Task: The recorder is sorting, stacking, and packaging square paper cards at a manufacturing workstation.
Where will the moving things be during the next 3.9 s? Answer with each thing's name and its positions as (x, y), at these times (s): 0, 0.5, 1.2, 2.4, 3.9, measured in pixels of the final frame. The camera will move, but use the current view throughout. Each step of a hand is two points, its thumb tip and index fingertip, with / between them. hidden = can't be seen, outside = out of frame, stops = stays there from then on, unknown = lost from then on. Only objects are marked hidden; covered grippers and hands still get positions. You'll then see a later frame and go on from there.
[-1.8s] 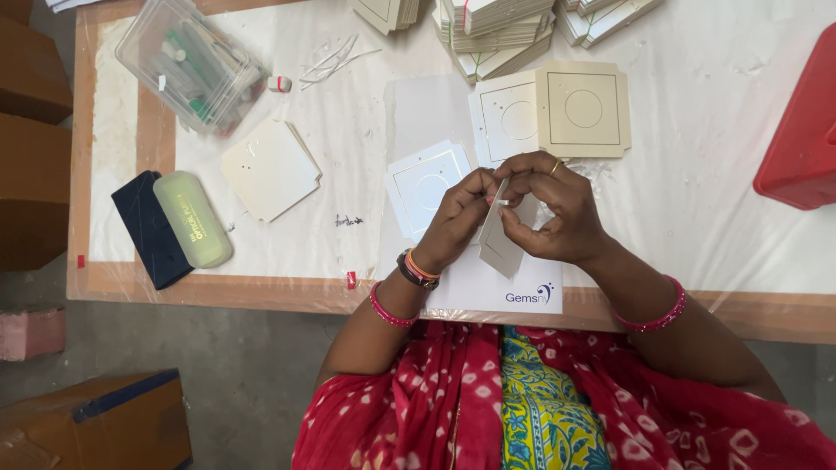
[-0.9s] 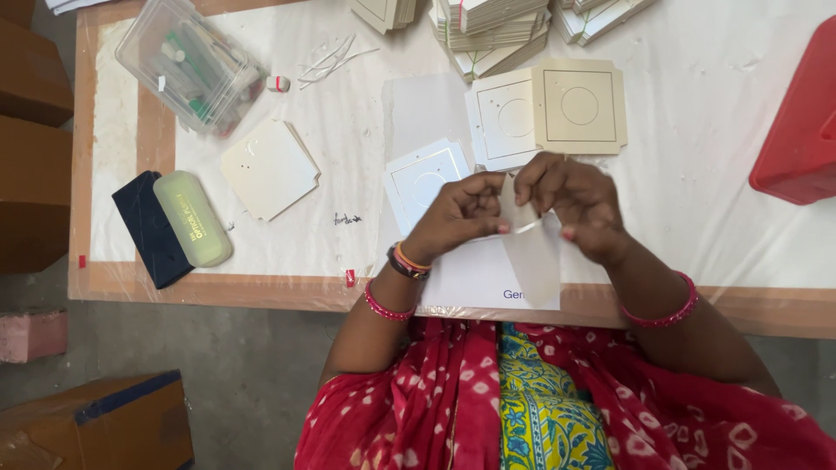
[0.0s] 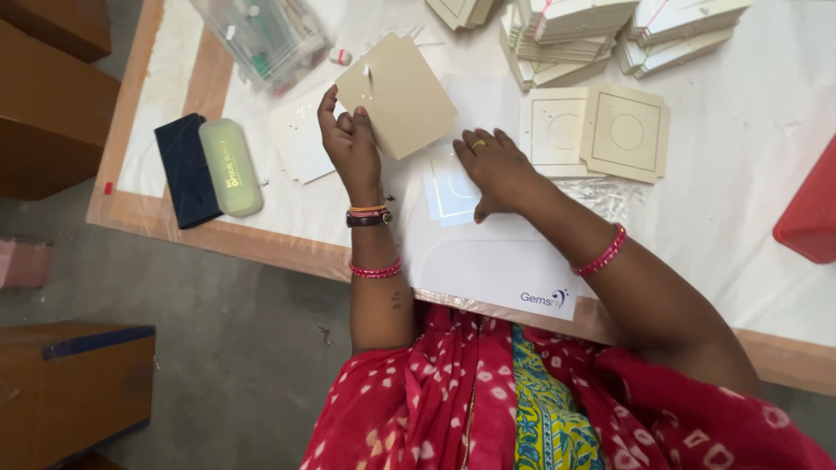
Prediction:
square cream card: (396, 95) (397, 107) (435, 157) stops
square cream card: (460, 184) (506, 175) hidden (518, 208) (530, 221)
short white string: (368, 74) (378, 79) (437, 124) stops
short white string: hidden hidden hidden (595, 156) (557, 202)
left hand: (361, 109)/(337, 86) (359, 113)/(336, 85) (508, 262)/(542, 176) (501, 189)/(496, 158) (547, 213)/(545, 212)
right hand: (483, 219)/(456, 140) (533, 160)/(532, 139) (538, 203)/(537, 192) (597, 170)/(590, 170) (563, 192)/(561, 192)

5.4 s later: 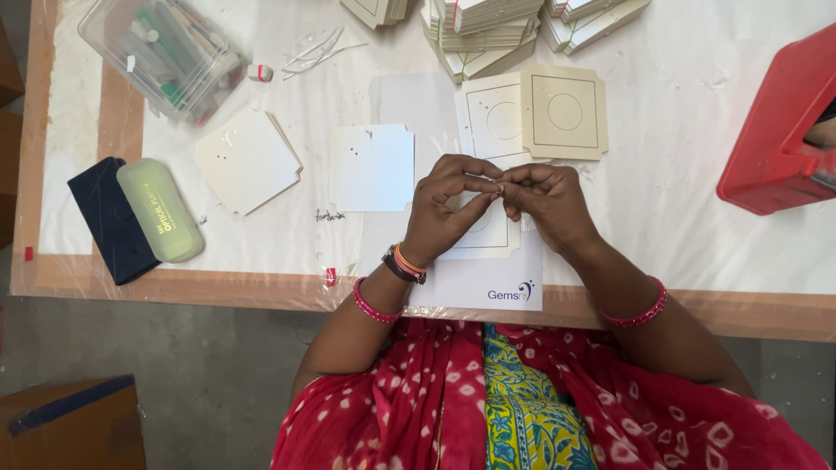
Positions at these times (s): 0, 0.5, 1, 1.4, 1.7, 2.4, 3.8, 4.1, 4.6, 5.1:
square cream card: (475, 219) (475, 219) (475, 219) (475, 219) (475, 219) (475, 219) (490, 216) (486, 221) (495, 238) (489, 246)
short white string: (500, 188) (494, 186) (496, 189) (493, 190) (492, 189) (491, 189) (504, 204) (507, 204) (511, 208) (500, 220)
left hand: (490, 197)/(496, 189) (483, 192)/(484, 188) (489, 194)/(489, 190) (488, 193)/(488, 188) (488, 192)/(491, 182) (486, 192)/(488, 185) (483, 217)/(492, 195) (489, 221)/(501, 195) (479, 217)/(506, 203) (495, 221)/(492, 223)
right hand: (504, 188)/(497, 181) (504, 186)/(500, 184) (499, 190)/(496, 187) (496, 193)/(496, 189) (497, 193)/(494, 188) (491, 195)/(493, 190) (505, 207)/(514, 209) (509, 207)/(518, 209) (514, 210)/(522, 210) (502, 223)/(513, 221)

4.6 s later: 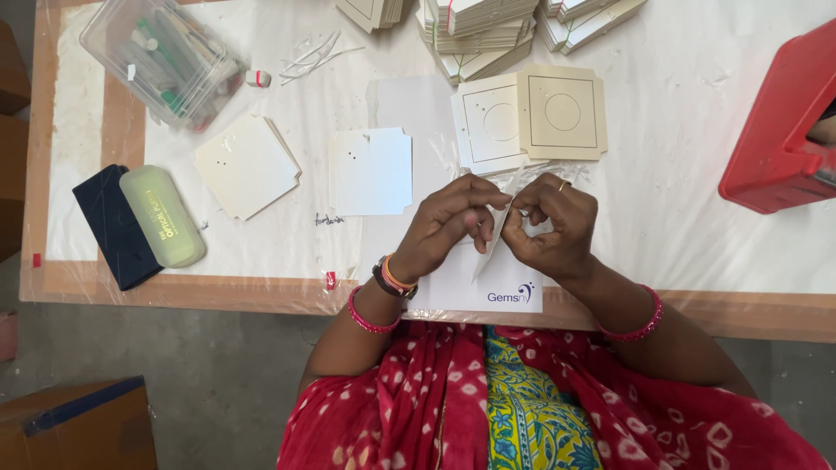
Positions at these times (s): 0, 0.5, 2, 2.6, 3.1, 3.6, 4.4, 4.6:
square cream card: (494, 235) (488, 243) (493, 243) (495, 243) (457, 192) (374, 164) stops
short white string: (509, 205) (499, 217) (501, 213) (501, 213) (458, 171) (419, 156) (359, 133) (359, 133)
left hand: (477, 214)/(504, 199) (494, 218)/(491, 220) (490, 211)/(490, 211) (487, 217)/(487, 215) (422, 173)/(424, 159) (365, 138)/(341, 114) (499, 185)/(495, 183) (493, 178)/(490, 175)
right hand: (513, 206)/(520, 207) (501, 220)/(512, 217) (511, 230)/(500, 199) (515, 234)/(503, 202) (550, 194)/(541, 158) (550, 165)/(573, 73) (547, 133)/(556, 114) (538, 139)/(542, 129)

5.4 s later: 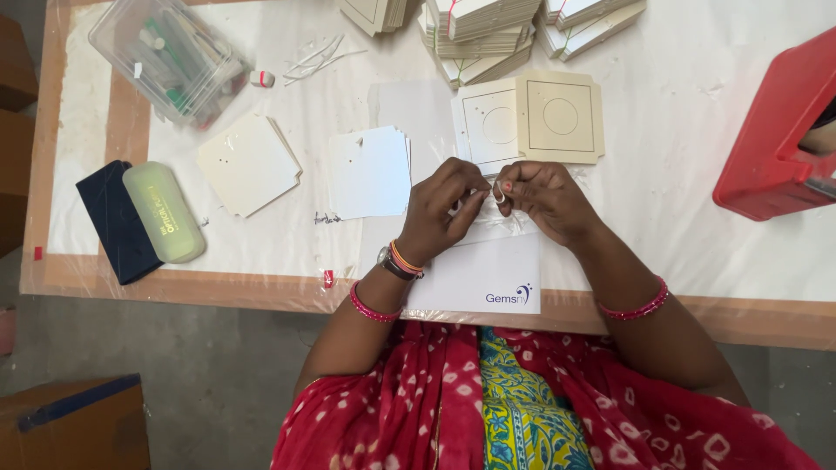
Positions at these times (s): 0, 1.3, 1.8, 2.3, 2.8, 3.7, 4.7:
short white string: (498, 192) (491, 190) (482, 196) (488, 194) (495, 195) (492, 186) (517, 176)
left hand: (483, 193)/(481, 188) (482, 199)/(475, 196) (484, 200)/(477, 187) (486, 201)/(487, 185) (486, 198)/(483, 189) outside (508, 184)/(501, 170)
right hand: (510, 182)/(505, 193) (493, 200)/(488, 186) (499, 196)/(495, 190) (504, 195)/(498, 188) (501, 197)/(494, 190) (498, 183)/(494, 179) (520, 175)/(516, 171)

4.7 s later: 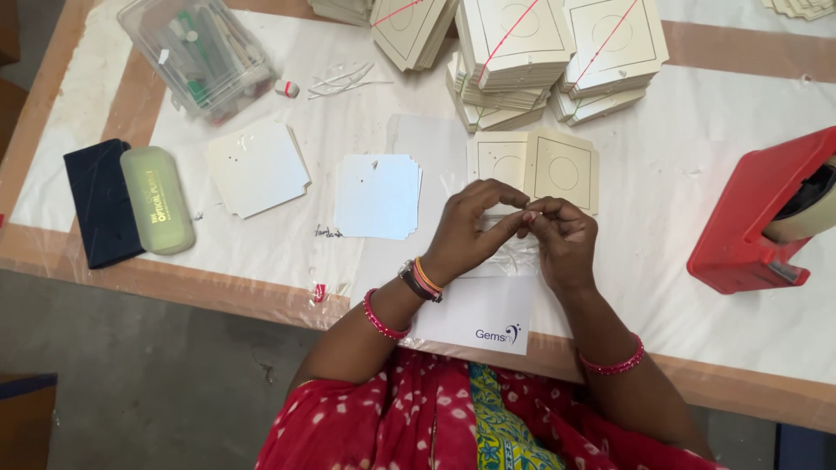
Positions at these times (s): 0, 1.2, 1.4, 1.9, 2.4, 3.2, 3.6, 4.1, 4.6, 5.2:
square cream card: (563, 172) (563, 172) (559, 169) (563, 162) (531, 179) (555, 231) (554, 233) (556, 234) (538, 262) (529, 263)
short white string: (530, 214) (576, 190) (594, 170) (600, 164) (559, 204) (550, 229) (549, 228) (551, 230) (549, 237) (534, 240)
left hand: (526, 219)/(520, 206) (507, 193)/(507, 181) (518, 206)/(514, 166) (529, 196)/(525, 181) (503, 190)/(507, 184) (536, 250)/(547, 208) (541, 253)/(550, 204) (542, 257)/(553, 204) (518, 275)/(550, 231) (521, 239)/(529, 234)
right hand: (530, 215)/(527, 211) (581, 188)/(581, 187) (598, 173)/(598, 170) (597, 170)/(599, 169) (557, 203)/(561, 203) (551, 230)/(556, 227) (553, 231)/(558, 227) (551, 230)/(559, 229) (548, 232)/(558, 232) (537, 239)/(545, 236)

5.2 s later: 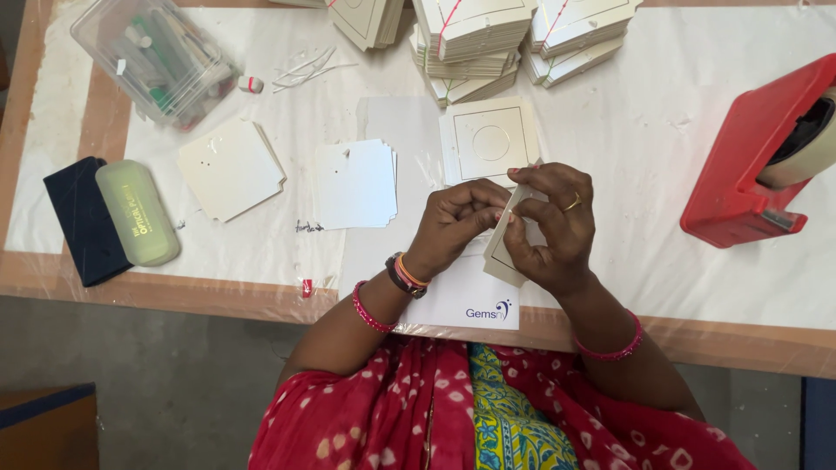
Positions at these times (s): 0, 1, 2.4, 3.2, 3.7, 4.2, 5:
square cream card: (509, 238) (500, 215) (515, 218) (499, 227) (496, 228) (368, 152) (352, 177)
short white string: (509, 214) (499, 198) (512, 194) (506, 220) (504, 216) (367, 117) (345, 145)
left hand: (498, 214)/(506, 208) (483, 200)/(489, 198) (490, 202)/(487, 168) (486, 214)/(480, 189) (485, 214)/(481, 188) (346, 136)/(327, 98) (460, 204)/(447, 124)
right hand: (511, 213)/(518, 209) (491, 257)/(499, 191) (593, 197)/(515, 188) (524, 212)/(519, 217) (521, 207)/(514, 212) (530, 181)/(516, 173) (520, 181)/(542, 131)

